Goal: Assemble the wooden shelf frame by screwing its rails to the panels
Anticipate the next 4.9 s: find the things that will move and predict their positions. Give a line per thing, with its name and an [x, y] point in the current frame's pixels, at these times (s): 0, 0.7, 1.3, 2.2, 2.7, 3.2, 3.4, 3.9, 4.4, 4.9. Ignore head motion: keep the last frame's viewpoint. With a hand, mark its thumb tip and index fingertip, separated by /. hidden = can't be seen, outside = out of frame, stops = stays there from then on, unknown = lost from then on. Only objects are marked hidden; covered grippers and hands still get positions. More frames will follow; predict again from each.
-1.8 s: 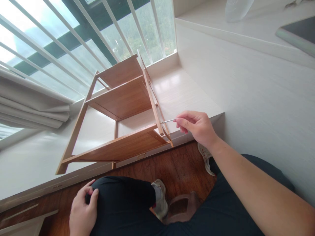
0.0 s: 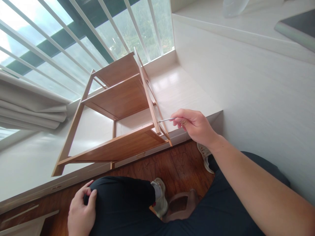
right hand: [175, 118]/[171, 124] [171, 118]/[179, 131] [174, 117]/[173, 125] [175, 118]/[172, 123] [176, 118]/[170, 122] [176, 116]/[169, 121] [176, 116]/[168, 121] [177, 114]/[166, 118] [170, 118]/[171, 124] [168, 118]/[181, 130]

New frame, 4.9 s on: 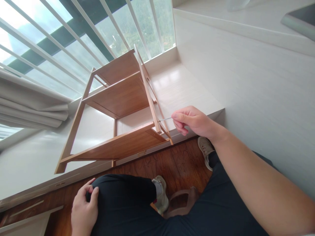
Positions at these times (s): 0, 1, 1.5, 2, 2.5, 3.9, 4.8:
right hand: [168, 116]/[182, 128] [172, 119]/[172, 126] [173, 119]/[173, 125] [173, 116]/[169, 122] [171, 116]/[171, 123] [172, 119]/[171, 123] [172, 117]/[172, 120]

